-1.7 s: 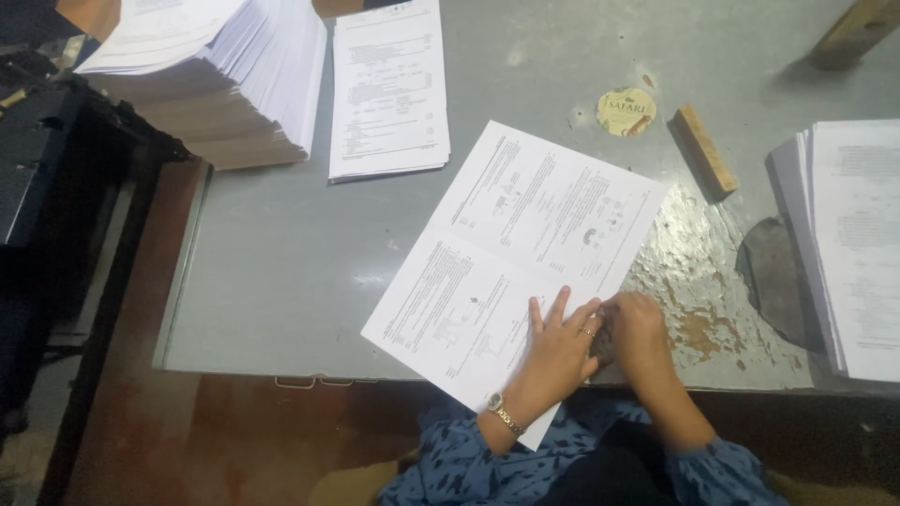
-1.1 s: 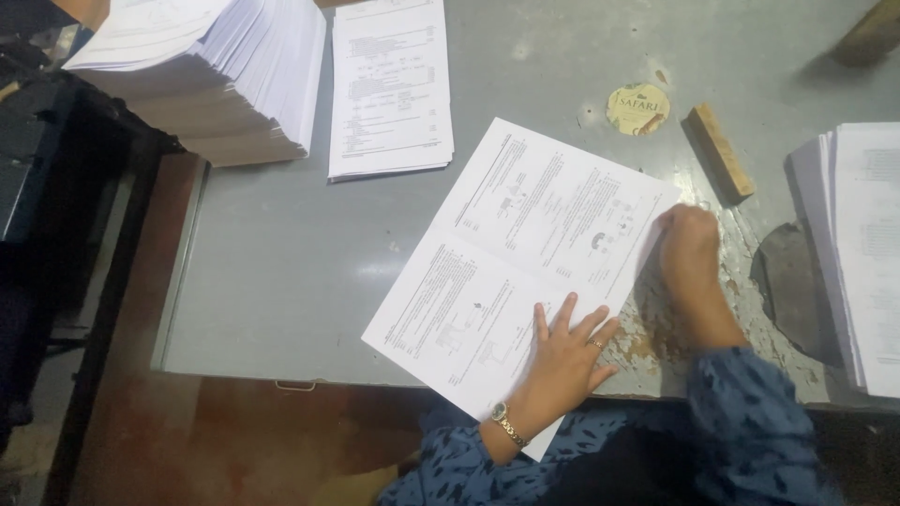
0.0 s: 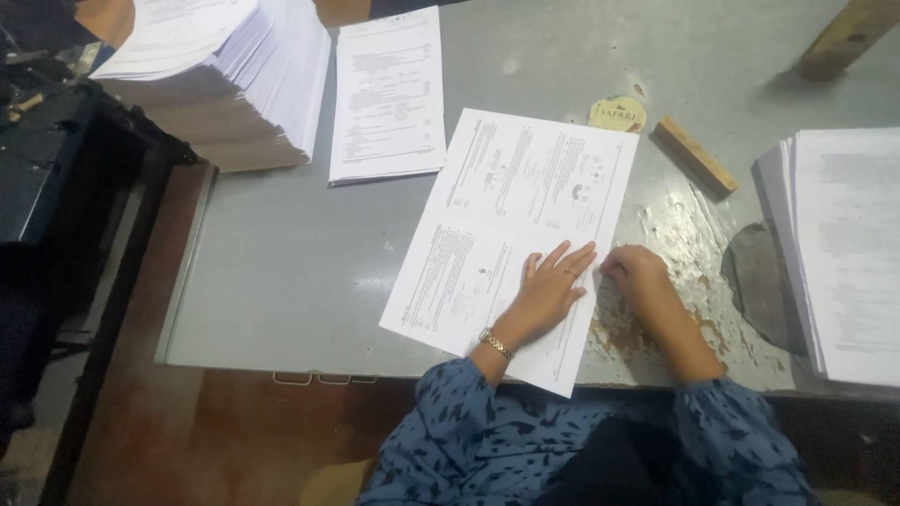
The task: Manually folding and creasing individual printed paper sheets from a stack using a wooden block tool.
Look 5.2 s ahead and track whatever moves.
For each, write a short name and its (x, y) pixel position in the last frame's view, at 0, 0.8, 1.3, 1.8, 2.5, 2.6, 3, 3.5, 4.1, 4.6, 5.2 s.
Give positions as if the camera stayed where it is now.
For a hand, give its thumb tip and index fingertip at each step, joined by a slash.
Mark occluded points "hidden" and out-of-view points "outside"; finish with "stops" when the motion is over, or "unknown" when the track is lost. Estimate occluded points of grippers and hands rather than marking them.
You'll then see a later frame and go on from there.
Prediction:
printed paper sheet: (515, 242) (514, 248) (510, 223) (529, 275) (521, 290) (524, 293) (536, 295) (533, 295) (478, 294) (490, 305) (485, 299)
left hand: (585, 294)/(598, 254) (587, 295)/(597, 256) (591, 270)/(595, 235) (560, 369)/(575, 344) (521, 381)/(512, 325) (522, 383)/(514, 327) (526, 387)/(521, 330) (496, 372)/(503, 353) (416, 375)/(414, 370) (422, 378)/(418, 352) (424, 317)/(422, 300)
right hand: (611, 270)/(604, 269) (579, 373)/(580, 383) (571, 360)/(576, 373) (629, 420)/(617, 425) (615, 392)/(592, 397) (611, 390)/(589, 397) (614, 390)/(610, 399) (592, 371)/(611, 342) (552, 396)/(502, 368) (539, 390)/(498, 363) (539, 399)/(480, 376)

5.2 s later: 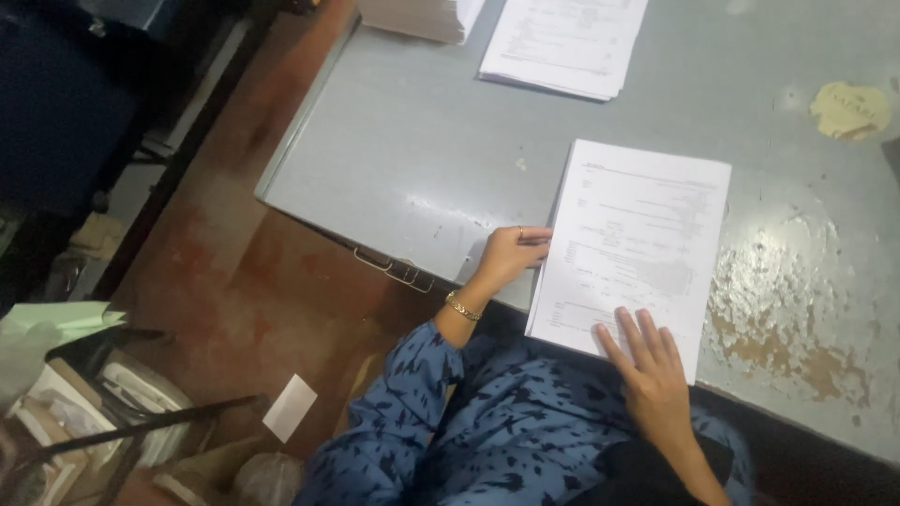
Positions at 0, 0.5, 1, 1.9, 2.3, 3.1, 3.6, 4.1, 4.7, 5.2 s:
printed paper sheet: (633, 256) (624, 249) (621, 249) (614, 242) (615, 238) (619, 238) (620, 238) (622, 237) (634, 246) (633, 245)
left hand: (557, 250)/(555, 231) (553, 240)/(544, 234) (545, 232)/(545, 232) (543, 237)/(539, 224) (544, 235)/(546, 223) (539, 233)/(547, 222) (546, 234)/(549, 224) (548, 234)/(548, 225) stops
right hand: (644, 374)/(601, 329) (634, 366)/(589, 325) (622, 354)/(587, 321) (624, 351)/(577, 320) (610, 343)/(573, 319) (608, 347)/(569, 319) (601, 341)/(569, 320) (600, 343)/(569, 318) (583, 290)/(579, 249) (574, 291)/(576, 250)

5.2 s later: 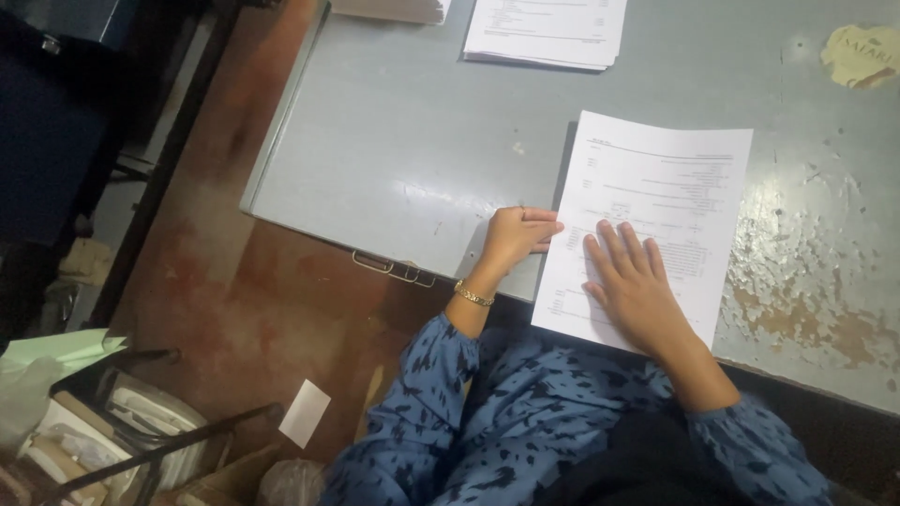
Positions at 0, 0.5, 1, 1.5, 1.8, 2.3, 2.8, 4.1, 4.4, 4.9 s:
printed paper sheet: (644, 232) (645, 231) (654, 194) (653, 195) (654, 195) (659, 190) (658, 188) (651, 196) (652, 189) (655, 179)
wooden creasing block: outside outside outside outside outside outside outside outside (817, 179) (668, 297)
left hand: (558, 228)/(556, 216) (565, 223)/(555, 212) (567, 180)/(568, 169) (567, 182)/(565, 173) (568, 186)/(563, 174) (646, 212)/(608, 185) (680, 219)/(618, 174) (676, 228)/(615, 169) (652, 239)/(616, 163) (632, 224)/(616, 159)
right hand: (585, 285)/(584, 241) (590, 277)/(585, 232) (600, 229)/(591, 189) (607, 228)/(592, 191) (605, 229)/(592, 192) (679, 230)/(676, 201) (756, 235)/(733, 214) outside (879, 192)/(846, 187) (706, 299)/(680, 287)

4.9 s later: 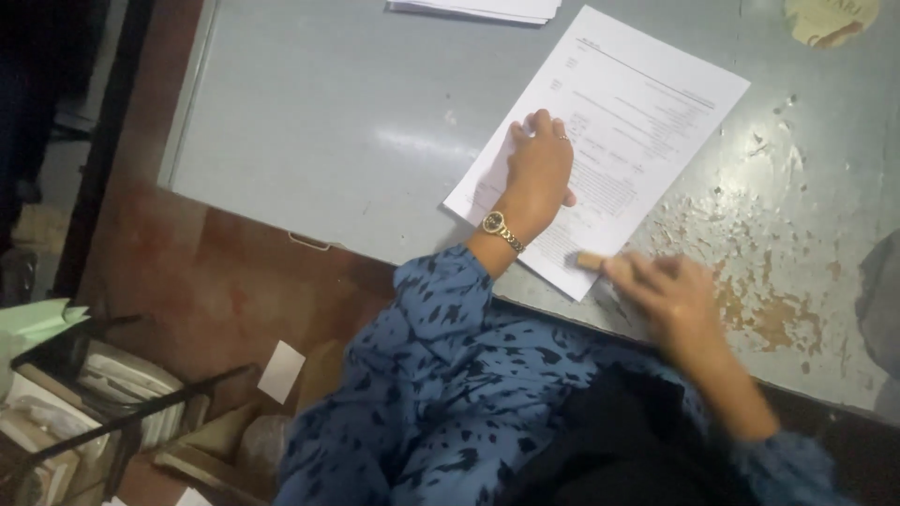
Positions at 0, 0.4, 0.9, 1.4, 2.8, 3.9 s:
printed paper sheet: (593, 152) (594, 165) (593, 169) (585, 174) (602, 162) (602, 155)
wooden creasing block: (613, 270) (633, 273) (674, 216) (718, 157) (703, 237) (705, 118)
left hand: (569, 200)/(554, 129) (573, 233)/(558, 131) (572, 247)/(561, 130) (571, 254)/(555, 138) (666, 243)/(682, 195) (670, 259)/(659, 195)
right hand: (629, 285)/(606, 271) (669, 301)/(632, 276) (666, 206)/(679, 257) (734, 173)/(711, 140) (707, 269)/(701, 218) (697, 97)/(708, 83)

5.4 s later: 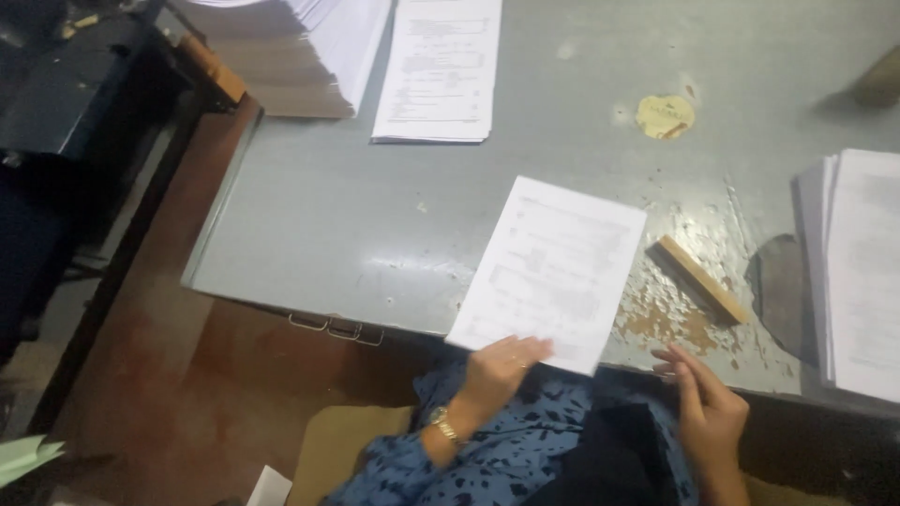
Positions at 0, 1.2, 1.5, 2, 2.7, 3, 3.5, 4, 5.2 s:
printed paper sheet: (551, 274) (536, 311) (541, 329) (581, 401) (575, 332) (701, 291) outside outside hidden
stack of folded printed sheets: (858, 274) (858, 274) (858, 274) (858, 274) (858, 274) (858, 274) (858, 274) (858, 274) outside
left hand: (539, 354)/(551, 347) (434, 319)/(441, 310) (436, 321)/(440, 311) (427, 299)/(430, 301) (458, 297)/(462, 291) (442, 287)/(451, 283) (451, 289)/(460, 284) (459, 282)/(467, 278) (889, 238)/(835, 218)
right hand: (679, 365)/(669, 347) (599, 397)/(580, 385) (645, 376)/(635, 400) (649, 406)/(649, 392) (634, 407)/(634, 391) (751, 383)/(761, 374) outside outside outside

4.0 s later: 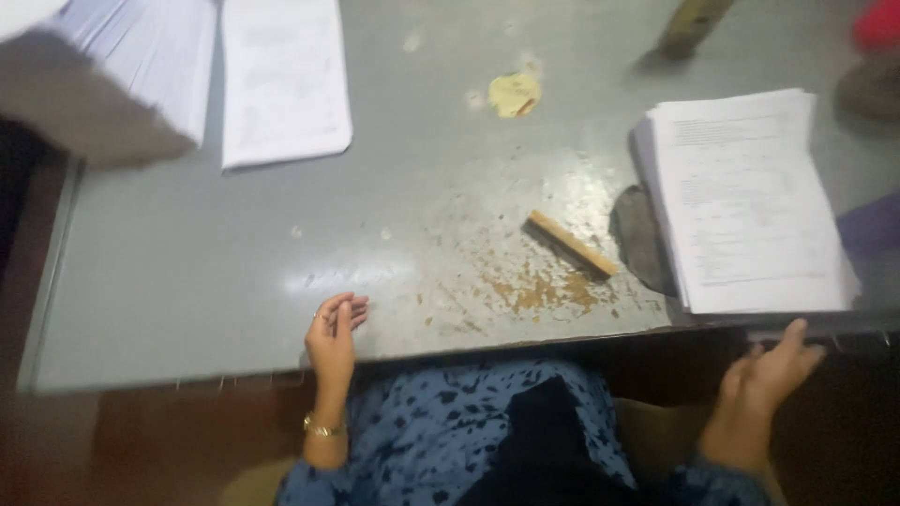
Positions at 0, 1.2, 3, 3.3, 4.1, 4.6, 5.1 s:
stack of folded printed sheets: (742, 211) (780, 250) (575, 358) (493, 322) (465, 304) (468, 314) (464, 313)
left hand: (344, 305)/(353, 299) (704, 178)/(665, 167) (394, 404)/(422, 347) (350, 367)/(333, 317) (360, 377)/(302, 293) (370, 353)/(326, 297) (367, 356)/(330, 302)
right hand: (801, 326)/(806, 327) (774, 341)/(808, 333) (661, 387)/(658, 362) (562, 348)/(572, 310) (535, 335)/(567, 238) (383, 380)/(343, 330) (377, 373)/(362, 301)

